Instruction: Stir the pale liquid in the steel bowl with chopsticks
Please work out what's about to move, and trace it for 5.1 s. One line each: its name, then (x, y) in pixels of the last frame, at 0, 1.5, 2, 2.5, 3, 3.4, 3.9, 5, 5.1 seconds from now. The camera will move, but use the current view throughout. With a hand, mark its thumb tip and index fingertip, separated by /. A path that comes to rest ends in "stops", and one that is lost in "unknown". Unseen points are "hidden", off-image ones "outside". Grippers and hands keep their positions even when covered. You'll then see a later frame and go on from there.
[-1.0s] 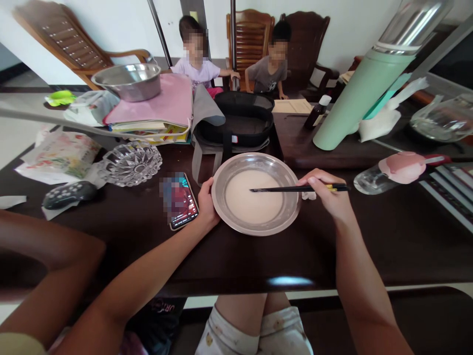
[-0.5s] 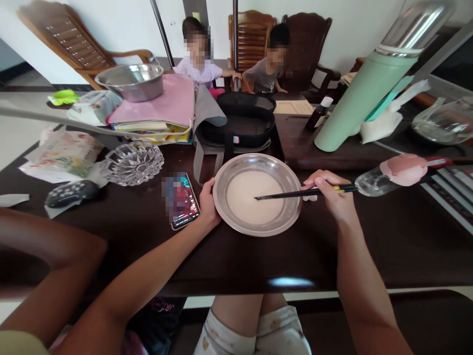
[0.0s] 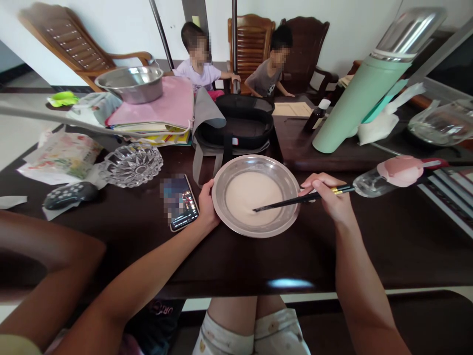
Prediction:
pair of black chopsticks: (304, 198) (299, 192) (306, 192) (304, 196) (293, 197) (295, 197) (295, 192) (296, 199) (292, 194)
right hand: (309, 180)/(299, 187) (306, 178)/(298, 186) (313, 174)/(304, 183) (310, 177)/(300, 185) (301, 185)/(294, 192) (305, 182)/(296, 190) (302, 183)/(294, 190) stops

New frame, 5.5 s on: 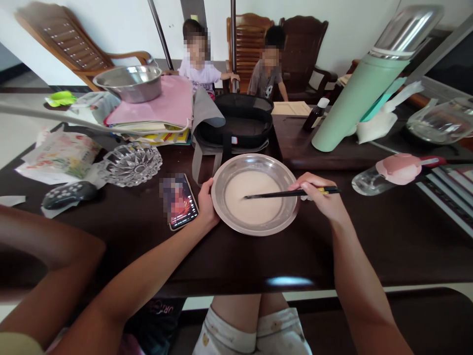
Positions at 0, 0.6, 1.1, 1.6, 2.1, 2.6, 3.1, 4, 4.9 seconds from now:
pair of black chopsticks: (291, 193) (305, 196) (294, 197) (292, 192) (302, 190) (304, 196) (293, 198) (293, 190) (304, 195)
right hand: (299, 183)/(293, 190) (310, 177)/(299, 184) (302, 183)/(293, 189) (300, 182)/(293, 189) (306, 176)/(298, 183) (310, 177)/(299, 185) (300, 184)/(293, 191) (299, 181)/(293, 188) (307, 177)/(298, 186)

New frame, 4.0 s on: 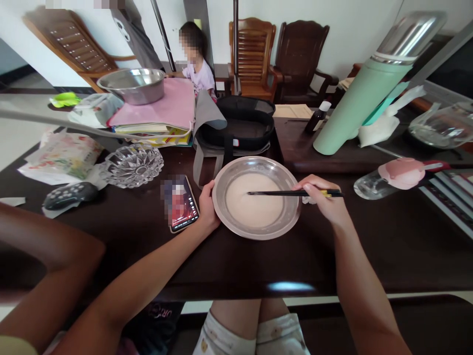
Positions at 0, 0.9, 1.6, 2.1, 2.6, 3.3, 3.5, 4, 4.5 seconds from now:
pair of black chopsticks: (295, 193) (306, 198) (304, 195) (301, 201) (294, 196) (294, 198) (307, 197) (295, 200) (296, 192)
right hand: (302, 184)/(295, 192) (309, 181)/(300, 189) (309, 181)/(300, 188) (308, 183)/(298, 190) (303, 185)/(295, 193) (303, 186)/(295, 194) (312, 178)/(302, 187) (304, 185)/(296, 193) (304, 183)/(296, 191)

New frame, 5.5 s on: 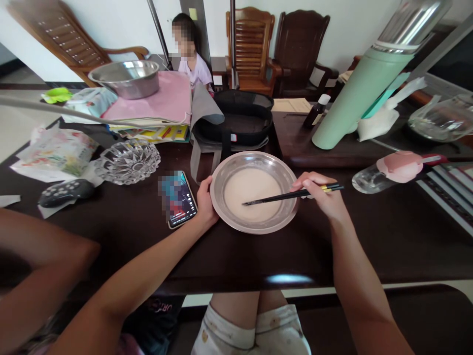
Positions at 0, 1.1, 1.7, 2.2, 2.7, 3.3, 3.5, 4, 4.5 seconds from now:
pair of black chopsticks: (293, 195) (295, 194) (303, 191) (295, 195) (297, 187) (296, 194) (302, 189) (297, 195) (294, 188)

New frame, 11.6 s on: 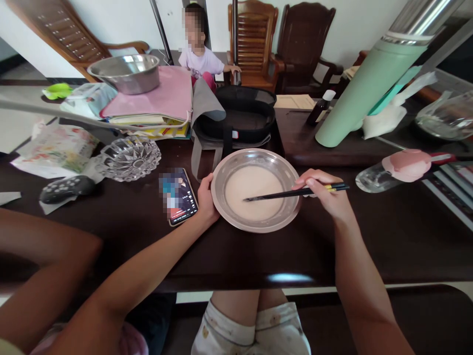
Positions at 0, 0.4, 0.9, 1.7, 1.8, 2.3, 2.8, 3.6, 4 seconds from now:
pair of black chopsticks: (297, 192) (294, 191) (303, 188) (308, 189) (302, 192) (296, 186) (307, 189) (307, 192) (303, 192)
right hand: (306, 179)/(297, 185) (302, 180)/(296, 185) (309, 174)/(300, 180) (313, 171)/(303, 178) (308, 175)/(299, 181) (303, 177)/(296, 184) (312, 172)/(302, 179) (311, 173)/(301, 180) (309, 175)/(300, 181)

